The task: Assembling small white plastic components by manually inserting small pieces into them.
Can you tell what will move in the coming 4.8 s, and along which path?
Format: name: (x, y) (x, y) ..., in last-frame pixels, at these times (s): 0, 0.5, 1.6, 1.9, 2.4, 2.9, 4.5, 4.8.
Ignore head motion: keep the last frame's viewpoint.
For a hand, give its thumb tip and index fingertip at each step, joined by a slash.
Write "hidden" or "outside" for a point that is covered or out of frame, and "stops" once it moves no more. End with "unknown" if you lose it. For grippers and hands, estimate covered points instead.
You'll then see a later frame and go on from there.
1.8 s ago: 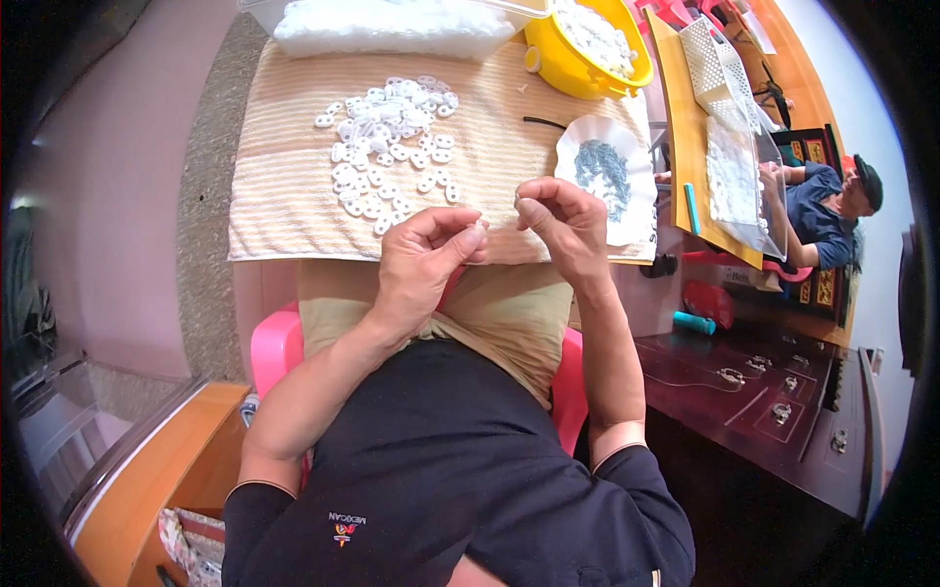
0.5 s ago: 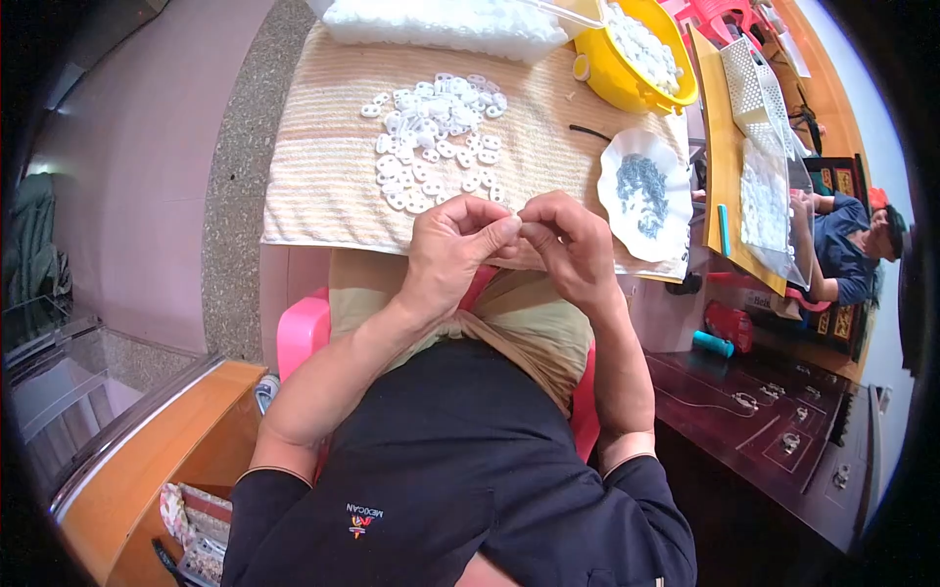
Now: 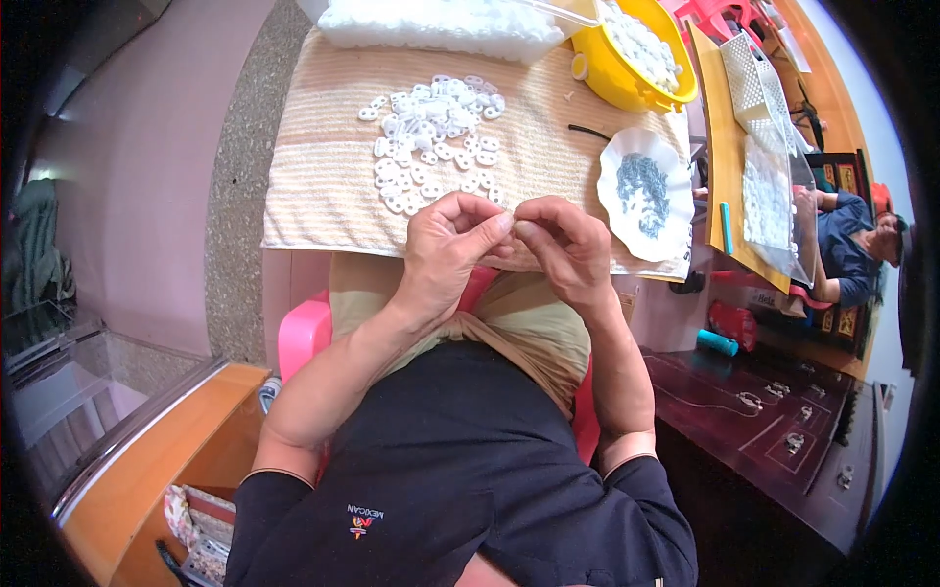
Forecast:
small white plastic insert: (511, 217) (520, 199) (538, 213) (532, 213) (535, 213) (523, 209) (526, 213) (516, 204)
left hand: (506, 218)/(503, 216) (516, 197)/(512, 196) (534, 220)/(531, 212) (525, 217)/(524, 209) (523, 218)/(524, 210) (518, 211)/(512, 206) (523, 221)/(523, 215) (510, 206)/(511, 201)
right hand: (523, 229)/(523, 220) (553, 205)/(552, 199) (550, 212)/(549, 203) (547, 217)/(548, 210) (540, 224)/(541, 214) (528, 224)/(535, 212) (535, 223)/(539, 218) (540, 212)/(548, 208)

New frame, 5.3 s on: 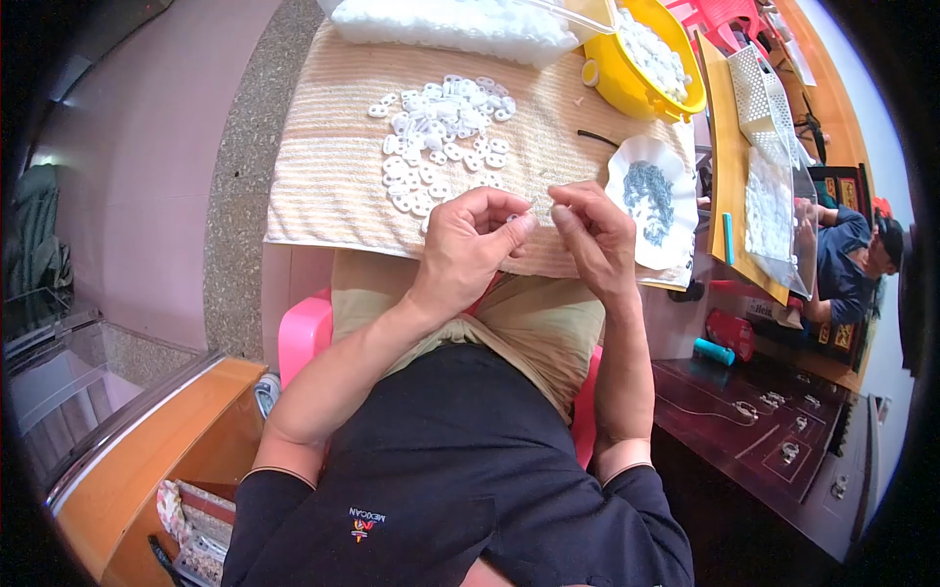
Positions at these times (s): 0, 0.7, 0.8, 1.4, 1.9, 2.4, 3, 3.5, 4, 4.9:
right hand: (561, 208)/(556, 193) (548, 233)/(541, 229) (548, 233)/(541, 228) (543, 225)/(538, 219) (542, 227)/(538, 221) (542, 229)/(538, 226) (544, 231)/(537, 222) (545, 230)/(538, 227) (542, 226)/(536, 234) (559, 212)/(547, 206)

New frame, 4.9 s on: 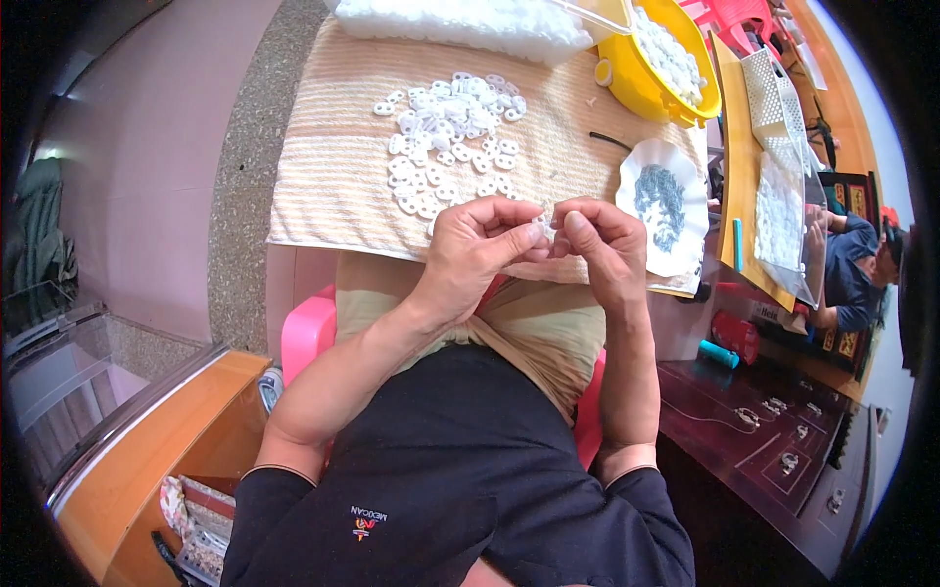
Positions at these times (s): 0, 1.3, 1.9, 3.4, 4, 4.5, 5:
small white plastic insert: (545, 227) (487, 169) (484, 168) (511, 201) (515, 205) stops
left hand: (533, 229)/(539, 215) (473, 176)/(474, 157) (469, 175)/(473, 158) (506, 203)/(510, 190) (508, 208)/(514, 195) stops
right hand: (569, 218)/(556, 211) (520, 176)/(515, 168) (525, 170)/(519, 162) (536, 208)/(528, 181) (538, 214)/(527, 186) (538, 216)/(525, 190) (538, 219)/(522, 192)

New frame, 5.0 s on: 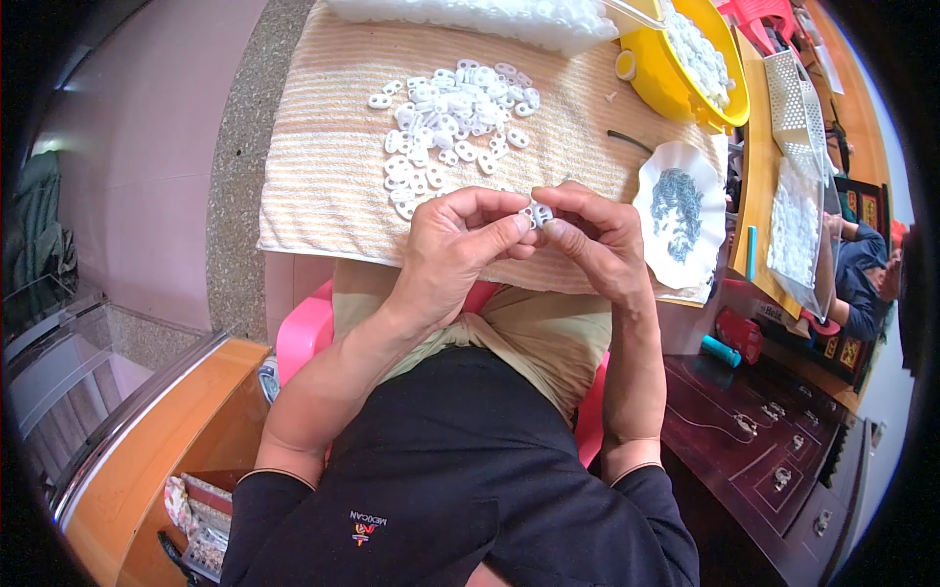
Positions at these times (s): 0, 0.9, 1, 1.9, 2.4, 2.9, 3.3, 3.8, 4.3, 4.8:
small white plastic insert: (529, 216) (535, 217) (535, 217) (540, 231) (540, 232) (606, 191) hidden hidden hidden hidden
white oval two-hole plastic housing: (540, 214) (546, 219) (545, 218) (547, 233) (545, 233) (611, 192) hidden hidden hidden hidden
left hand: (523, 218)/(530, 205) (522, 217)/(526, 206) (522, 218)/(526, 207) (529, 232)/(523, 229) (531, 232)/(526, 231) (532, 222)/(530, 224) (537, 227)/(534, 224) (525, 210)/(521, 210) (518, 204)/(515, 205) (512, 194)/(508, 199)
right hand: (549, 228)/(534, 198) (553, 233)/(540, 197) (554, 233)/(541, 197) (552, 249)/(539, 210) (543, 251)/(533, 213) (613, 189)/(610, 181) (613, 123)/(615, 99) (524, 146)/(524, 133) (511, 159)/(504, 145) (514, 147)/(514, 141)

